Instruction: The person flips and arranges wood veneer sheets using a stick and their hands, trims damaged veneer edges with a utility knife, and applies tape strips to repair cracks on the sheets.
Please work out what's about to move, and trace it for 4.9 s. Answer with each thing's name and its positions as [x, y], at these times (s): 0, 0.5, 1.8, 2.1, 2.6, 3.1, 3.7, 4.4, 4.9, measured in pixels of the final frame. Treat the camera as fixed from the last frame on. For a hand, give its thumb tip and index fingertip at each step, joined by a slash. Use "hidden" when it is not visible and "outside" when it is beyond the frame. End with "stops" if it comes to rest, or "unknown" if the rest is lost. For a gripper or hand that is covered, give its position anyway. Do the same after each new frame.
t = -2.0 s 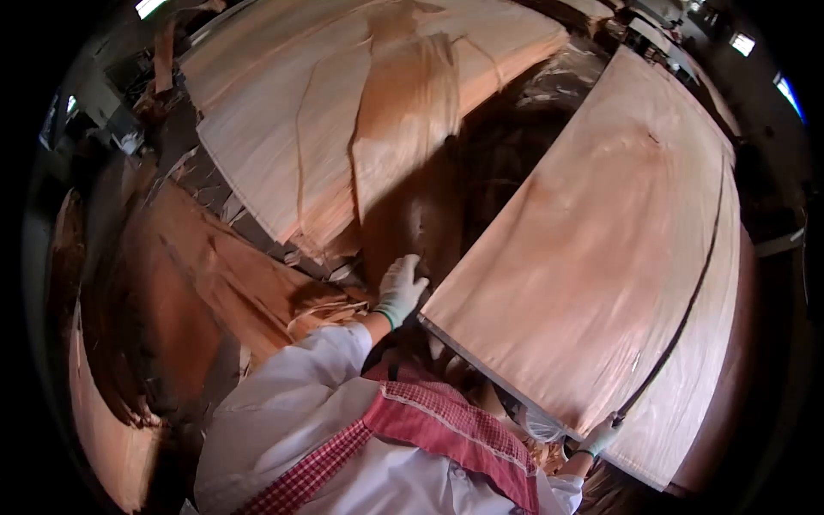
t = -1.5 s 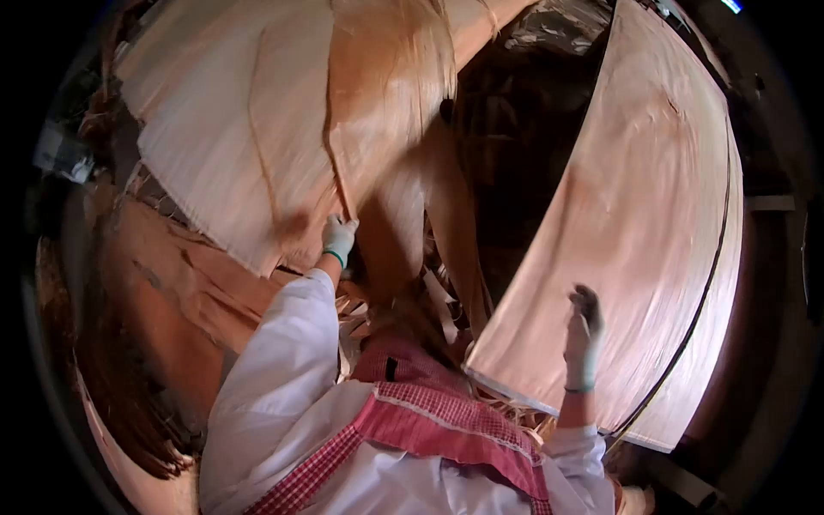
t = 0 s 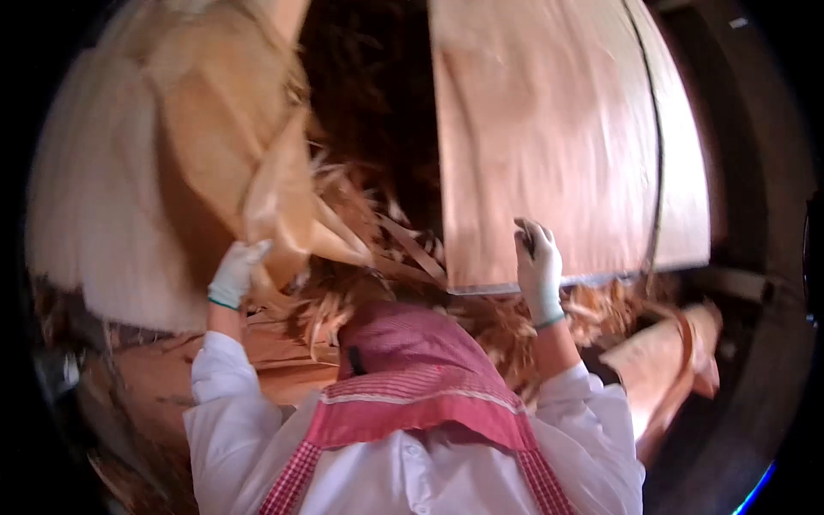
utility knife: [527, 238] hidden [719, 324] [503, 221] [481, 215] [492, 239] [658, 400] outside [638, 466]
wide ragged veneer piece: [245, 161] [205, 209] [302, 302] [286, 248] [274, 177] [267, 164] [312, 211] outside [588, 485]
frayed veneer offcut: hidden hidden hidden hidden hidden [562, 249] [659, 377] outside outside
left hand: [269, 242]/[275, 243] [395, 363]/[387, 357] [459, 248]/[462, 236] [448, 251]/[445, 237] [441, 237]/[441, 221] [398, 248]/[394, 244] [396, 314]/[403, 304] [653, 508]/[668, 496] [686, 513]/[694, 495]
right hand: [519, 235]/[522, 221] [359, 330]/[357, 305] [703, 329]/[731, 294] [515, 224]/[515, 191] [483, 225]/[489, 197] [494, 242]/[500, 215] [709, 406]/[718, 387] outside/[652, 510] [637, 466]/[643, 462]

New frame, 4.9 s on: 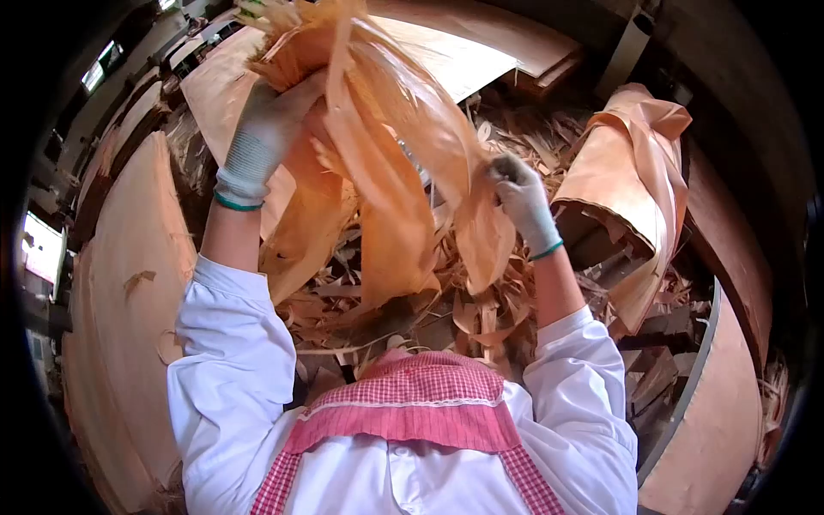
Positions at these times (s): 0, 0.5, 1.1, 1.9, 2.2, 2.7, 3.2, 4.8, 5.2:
utility knife: [496, 175] [555, 153] [512, 212] hidden hidden [794, 360] [744, 372] hidden hidden
wide ragged veneer piece: [309, 219] [368, 247] [398, 241] [530, 264] [571, 311] [602, 310] [638, 342] [668, 332] [529, 298]
frayed veneer offcut: [425, 142] [487, 122] [481, 290] hidden hidden hidden hidden hidden hidden
left hand: [323, 74]/[333, 70] [324, 178]/[334, 180] [405, 149]/[416, 145] [310, 181]/[319, 179] [338, 227]/[345, 229] [386, 271]/[387, 271] [363, 338]/[363, 339] [471, 117]/[467, 117] [417, 50]/[409, 45]
right hand: [494, 177]/[490, 166] [541, 141]/[536, 141] [486, 227]/[509, 191] [733, 273]/[745, 263] [788, 306]/[790, 297] unknown

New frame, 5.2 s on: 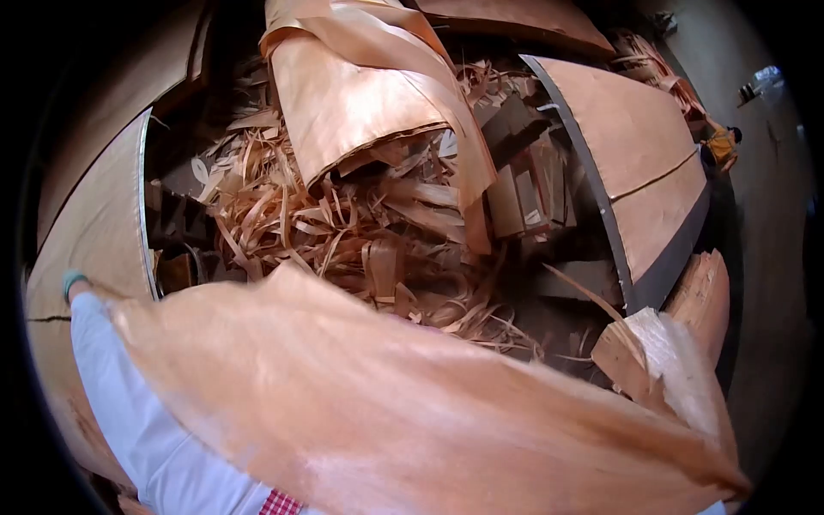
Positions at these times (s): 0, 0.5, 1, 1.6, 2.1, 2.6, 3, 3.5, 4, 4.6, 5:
utility knife: hidden hidden hidden hidden hidden [258, 96] [304, 393] [373, 500] outside outside outside
wide ragged veneer piece: [412, 399] [540, 369] [638, 298] [481, 42] [343, 26] [338, 26] [338, 26] hidden hidden hidden hidden
thin veneer sliver: [223, 245] [226, 263] [246, 243] [239, 271] [248, 283] [248, 258] [306, 380] [398, 498] hidden hidden hidden
left hand: [83, 273]/[76, 276] [217, 187]/[214, 159] [255, 280]/[256, 275] [262, 334]/[266, 329] [285, 322]/[289, 319] [277, 289]/[280, 290] [338, 399]/[332, 394] [417, 498]/[416, 494] outside outside outside

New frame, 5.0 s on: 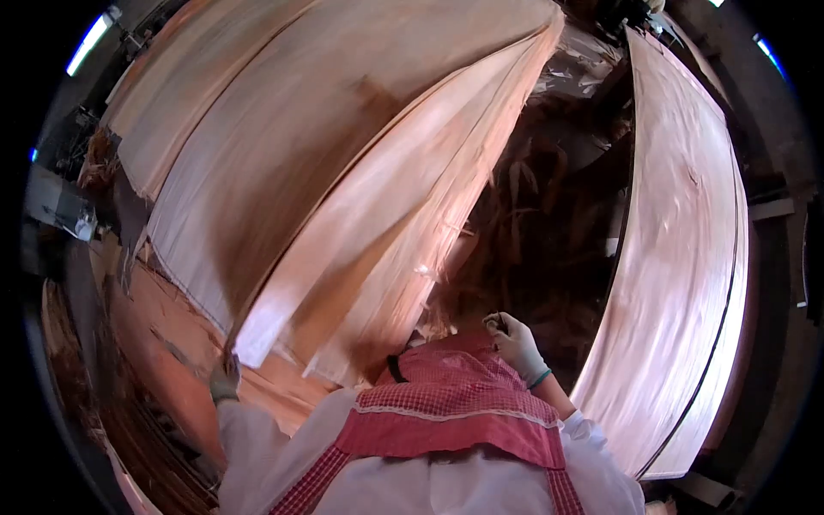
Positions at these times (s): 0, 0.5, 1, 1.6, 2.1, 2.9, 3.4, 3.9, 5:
utility knife: [496, 323] [566, 191] [611, 151] [645, 85] [672, 69] [673, 83] [673, 64] [685, 86] [707, 178]
large pale veneer sheet: [322, 154] [365, 112] stops
small veneer scrap: [376, 98] [376, 98] [390, 94] [578, 33] hidden hidden hidden hidden hidden
left hand: [218, 352]/[226, 346] [280, 246]/[277, 248] [404, 94]/[396, 96] [576, 38]/[571, 39] [628, 16]/[628, 15] [672, 69]/[673, 68] [669, 63]/[669, 61] [676, 69]/[678, 68] [696, 120]/[701, 125]
right hand: [492, 328]/[488, 322] [561, 191]/[557, 192] [606, 143]/[603, 148] [643, 82]/[640, 86] [671, 68]/[671, 73] [674, 82]/[674, 85] [674, 65]/[675, 68] [684, 84]/[685, 88] [708, 178]/[707, 182]

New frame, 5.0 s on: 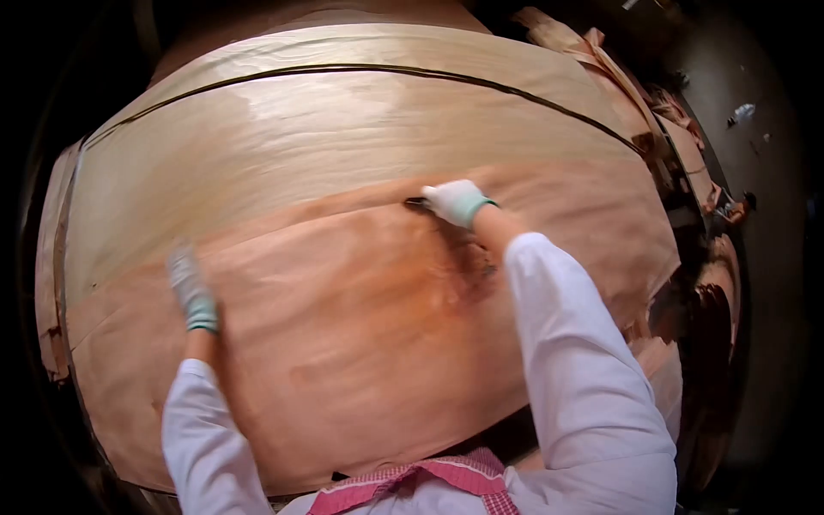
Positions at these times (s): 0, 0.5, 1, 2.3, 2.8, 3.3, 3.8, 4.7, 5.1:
utility knife: [417, 202] [475, 180] [589, 167] hidden hidden hidden [644, 300] [701, 109] [133, 362]
long narrow veneer strip: [373, 194] [373, 194] [373, 194] [580, 162] [571, 117] [663, 244] [663, 481] [264, 108] [127, 372]
left hand: [199, 267]/[194, 241] [406, 200]/[393, 182] [554, 173]/[552, 154] [616, 168]/[612, 165] [601, 149]/[594, 146] [695, 242]/[690, 223] outside outside/[332, 509] [180, 466]/[177, 459]
right hand: [425, 202]/[429, 200] [491, 180]/[486, 179] [596, 169]/[593, 168] [643, 156]/[642, 149] [724, 151]/[724, 148] [701, 198]/[705, 187] [646, 308]/[638, 304] [685, 121]/[703, 97] [132, 380]/[118, 338]

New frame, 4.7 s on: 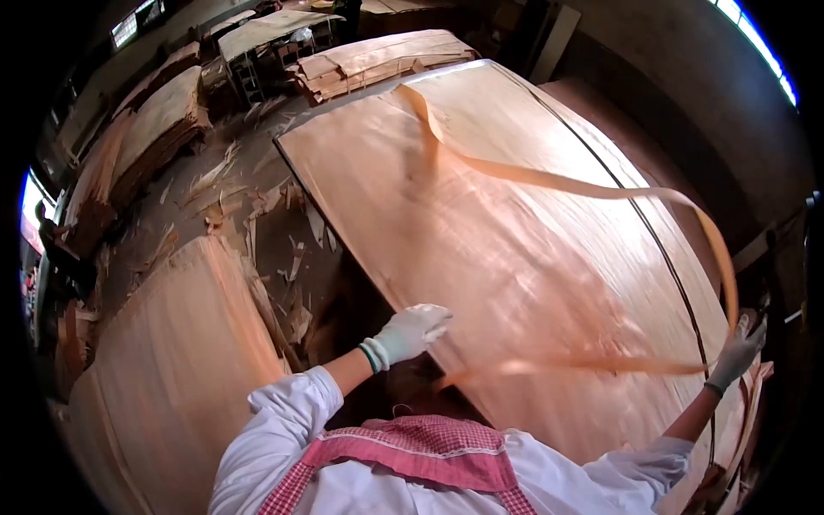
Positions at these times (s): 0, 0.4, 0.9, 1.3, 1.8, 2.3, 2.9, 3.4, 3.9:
utility knife: [760, 317] [521, 162] [462, 149] [522, 143] [530, 139] [437, 104] [488, 146] [457, 115] [524, 180]
long narrow veneer strip: [631, 193] [503, 152] [447, 135] [479, 105] [479, 128] [470, 128] stops
left hand: [445, 329]/[448, 314] [382, 196]/[381, 194] [402, 98]/[409, 83] [436, 68]/[437, 69] [434, 113]/[440, 112] [429, 99]/[433, 95] [434, 104]/[436, 97] [433, 105]/[435, 95] [433, 105]/[434, 105]
right hand: [749, 314]/[764, 316] [512, 160]/[524, 150] [463, 151]/[465, 148] [522, 144]/[524, 139] [522, 141]/[526, 143] [437, 105]/[441, 109] [488, 144]/[493, 146] [461, 117]/[464, 118] [527, 187]/[532, 178]

